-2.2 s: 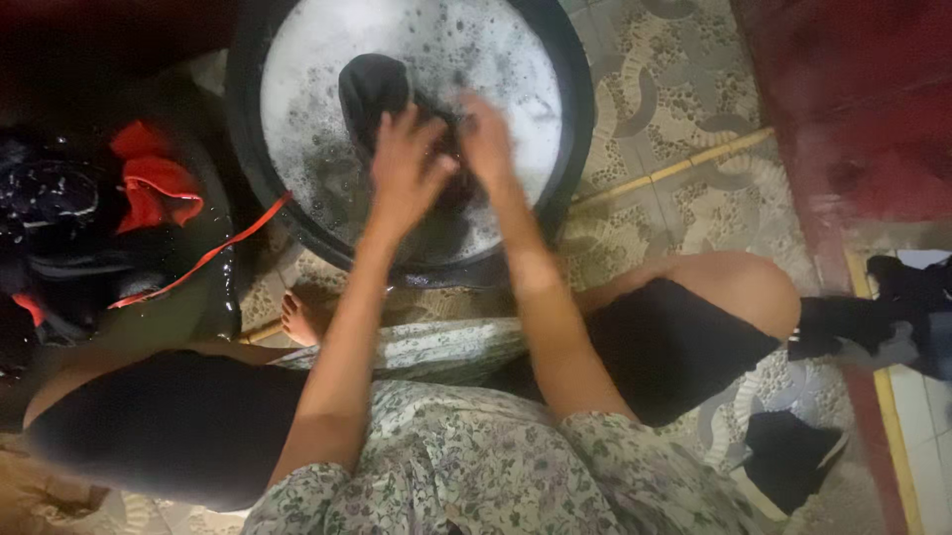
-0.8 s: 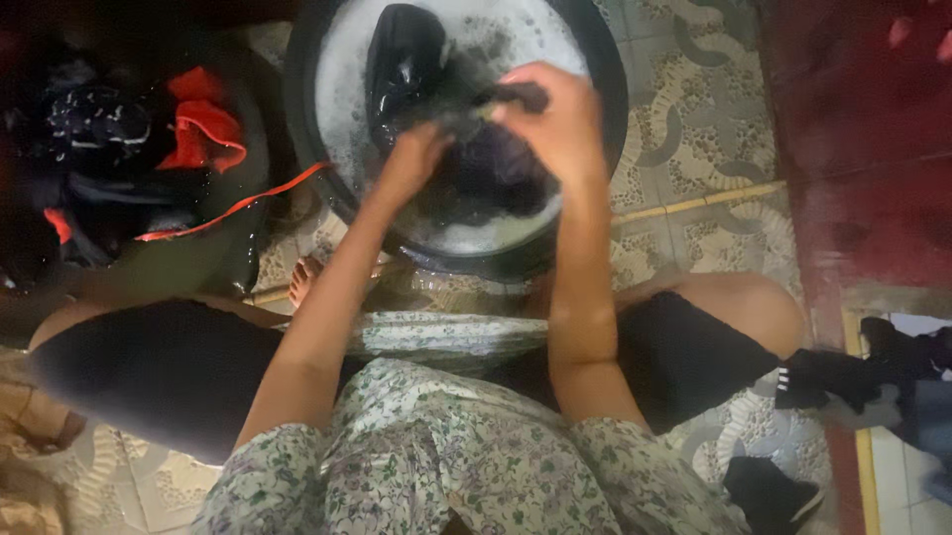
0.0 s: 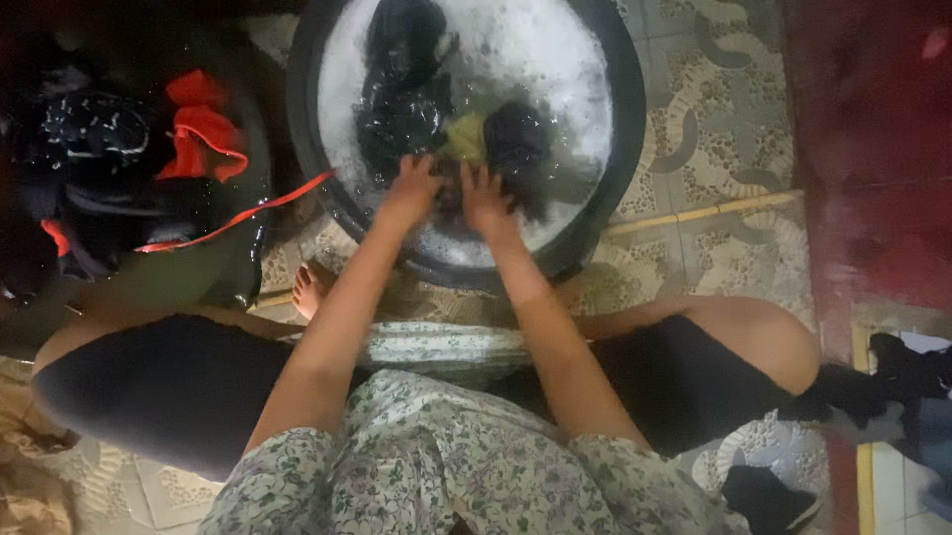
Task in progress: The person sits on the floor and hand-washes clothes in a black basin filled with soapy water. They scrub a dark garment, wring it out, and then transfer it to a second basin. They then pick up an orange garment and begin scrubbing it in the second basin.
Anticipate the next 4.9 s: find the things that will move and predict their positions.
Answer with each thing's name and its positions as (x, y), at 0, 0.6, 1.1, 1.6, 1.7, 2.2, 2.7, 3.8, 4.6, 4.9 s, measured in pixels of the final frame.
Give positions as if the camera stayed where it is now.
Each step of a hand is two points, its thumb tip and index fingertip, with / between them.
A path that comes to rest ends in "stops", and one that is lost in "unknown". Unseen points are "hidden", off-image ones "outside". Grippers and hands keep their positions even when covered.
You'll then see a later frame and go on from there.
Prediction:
dark garment with olive-yellow panel: (491, 146) (455, 183) (554, 148) (520, 162) (503, 179) (471, 185) (478, 174) (462, 174) (464, 174) (465, 130)
left hand: (436, 200)/(445, 184) (444, 199)/(448, 173) (489, 184)/(487, 123) (441, 130)/(424, 79) (451, 159)/(447, 116) (449, 212)/(450, 204) (425, 192)/(422, 183) (450, 191)/(445, 185) (459, 218)/(426, 122) (470, 177)/(418, 113)
right hand: (464, 208)/(466, 160) (467, 194)/(465, 189) (642, 66)/(615, 50) unknown

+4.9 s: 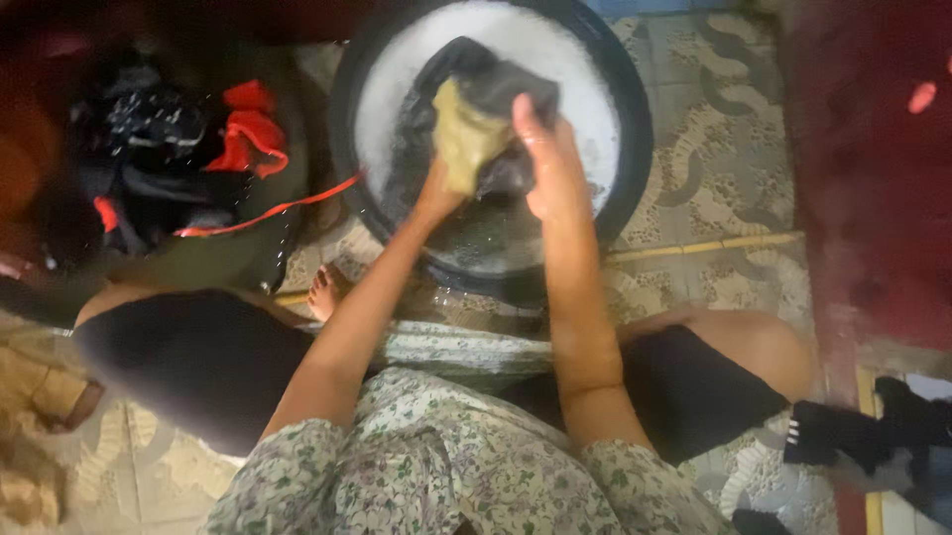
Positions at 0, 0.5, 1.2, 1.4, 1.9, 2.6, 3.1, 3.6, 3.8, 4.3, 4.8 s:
dark garment with olive-yellow panel: (488, 131) (541, 140) (502, 138) (511, 130) (524, 158) (127, 81) hidden hidden hidden hidden hidden
large black garment: (443, 71) (443, 71) (443, 71) (443, 71) (443, 71) (488, 95) (482, 138) (486, 164) (481, 182) (462, 177) (489, 198)
left hand: (484, 180)/(443, 118) (542, 177)/(511, 104) (475, 110)/(537, 120) (478, 112)/(498, 101) (502, 147)/(491, 131) (253, 89)/(254, 59) (466, 202)/(453, 175) (484, 206)/(479, 192) (477, 228)/(465, 222) (449, 227)/(426, 187) (467, 254)/(456, 224)
right hand: (532, 101)/(515, 91) (560, 138)/(526, 133) (474, 170)/(519, 106) (492, 167)/(539, 126) (544, 139)/(533, 128) (497, 165)/(496, 128) (516, 171)/(523, 165) (512, 190)/(515, 158) (505, 199)/(508, 170) (480, 137)/(491, 104) (490, 149)/(505, 144)

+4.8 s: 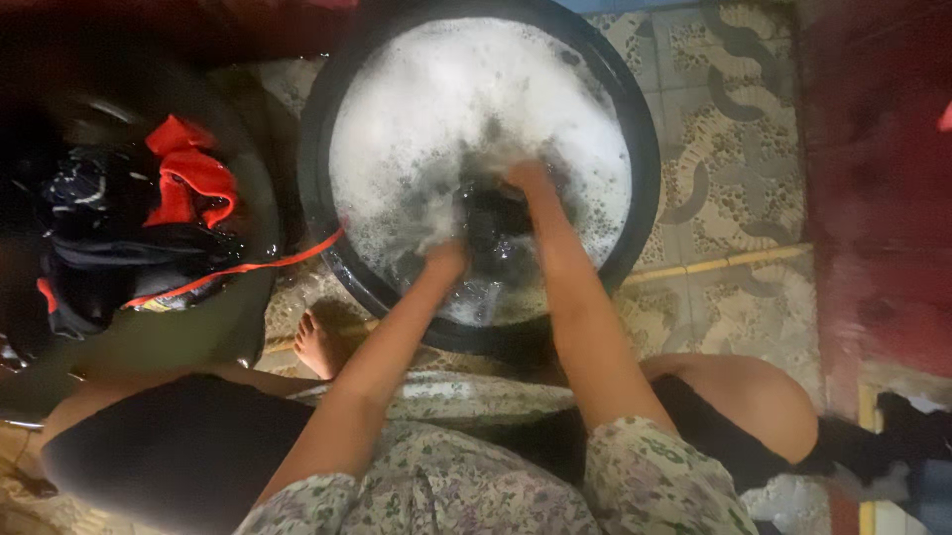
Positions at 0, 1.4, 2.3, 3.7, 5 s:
large black garment: (488, 220) (481, 156) (460, 196) (498, 156) (548, 167)
left hand: (476, 277)/(459, 247) (394, 105)/(383, 74) (536, 197)/(513, 205) (426, 140)/(423, 107) (477, 156)/(528, 161)
right hand: (481, 167)/(496, 157) (596, 106)/(590, 79) (523, 213)/(563, 142) (592, 132)/(615, 105) (741, 82)/(740, 76)

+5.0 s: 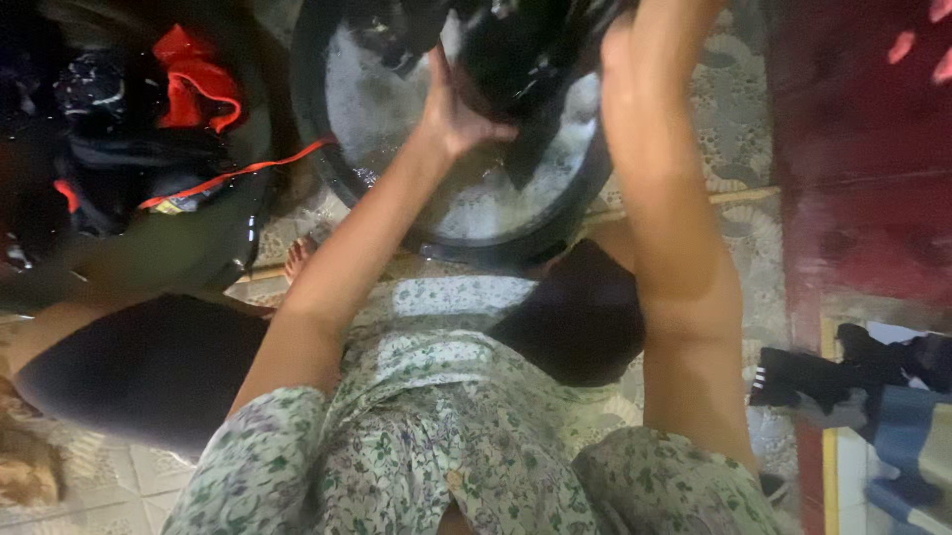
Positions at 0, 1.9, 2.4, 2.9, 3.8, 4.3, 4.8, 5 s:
large black garment: (506, 52) outside (172, 1) (199, 24) stops
left hand: (437, 41)/(490, 60) (76, 13)/outside unknown
right hand: outside outside outside (475, 26)/outside (536, 196)/(539, 188) (542, 183)/(545, 175) (586, 190)/(591, 181) (596, 156)/(602, 148)

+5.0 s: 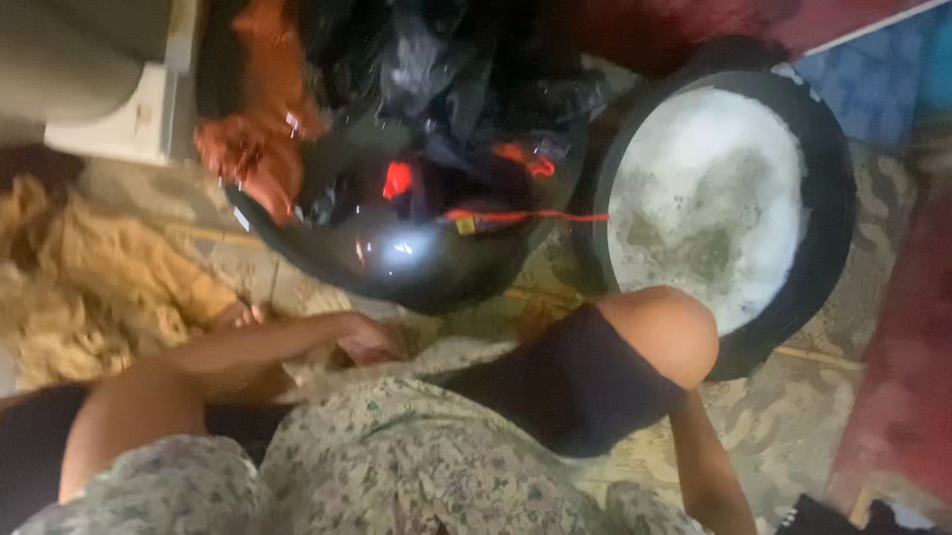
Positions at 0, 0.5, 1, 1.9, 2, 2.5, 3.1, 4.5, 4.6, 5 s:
orange garment: (260, 126) (260, 126) (260, 126) (260, 126) (258, 126) (315, 165) (347, 170) (351, 164) (349, 165) (374, 158)
navy garment with red trim and strap: (461, 186) (461, 186) (461, 186) (425, 128) (447, 134) (467, 144) stops
left hand: (404, 372)/(412, 372) (426, 324)/(433, 317) (392, 226)/(403, 221) (376, 154)/(377, 140) (380, 129)/(377, 103) (323, 176)/(338, 139) (367, 197)/(364, 192) (346, 159)/(359, 116) (350, 153)/(364, 118) (347, 112)/(345, 109)
right hand: (665, 261)/(670, 254) (691, 202)/(696, 190) (442, 199)/(425, 165) (440, 170)/(439, 146) (403, 178)/(410, 157) (438, 154)/(425, 159) (388, 210)/(398, 198) (400, 192)/(396, 188) (401, 190)/(397, 185) (445, 96)/(438, 95)

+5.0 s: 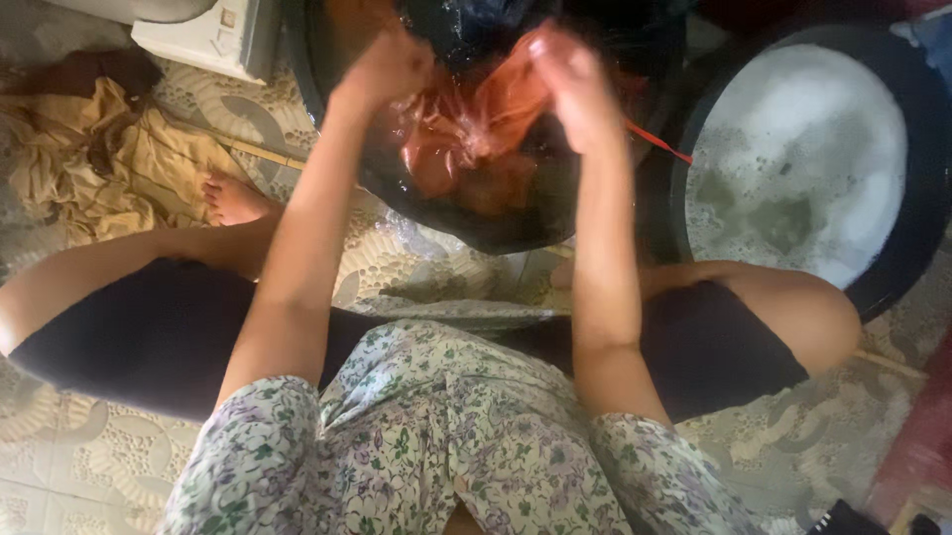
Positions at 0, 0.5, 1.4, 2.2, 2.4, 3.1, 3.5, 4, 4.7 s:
orange garment: (469, 122) (504, 90) (444, 113) (524, 87) (500, 100) (437, 108) (459, 117) (496, 85) (450, 112)
left hand: (423, 65)/(420, 61) (475, 1)/(468, 1) (439, 122)/(441, 113) (509, 10)/outside (546, 77)/(550, 17) (412, 107)/(416, 77) (404, 91)/(415, 82) outside (444, 141)/(443, 116)
right hand: (536, 50)/(527, 49) (633, 16)/outside (475, 153)/(472, 120) (548, 57)/outside (510, 99)/(550, 22) (457, 147)/(452, 136) (535, 100)/(524, 94) (611, 57)/(622, 28) (463, 151)/(464, 142)

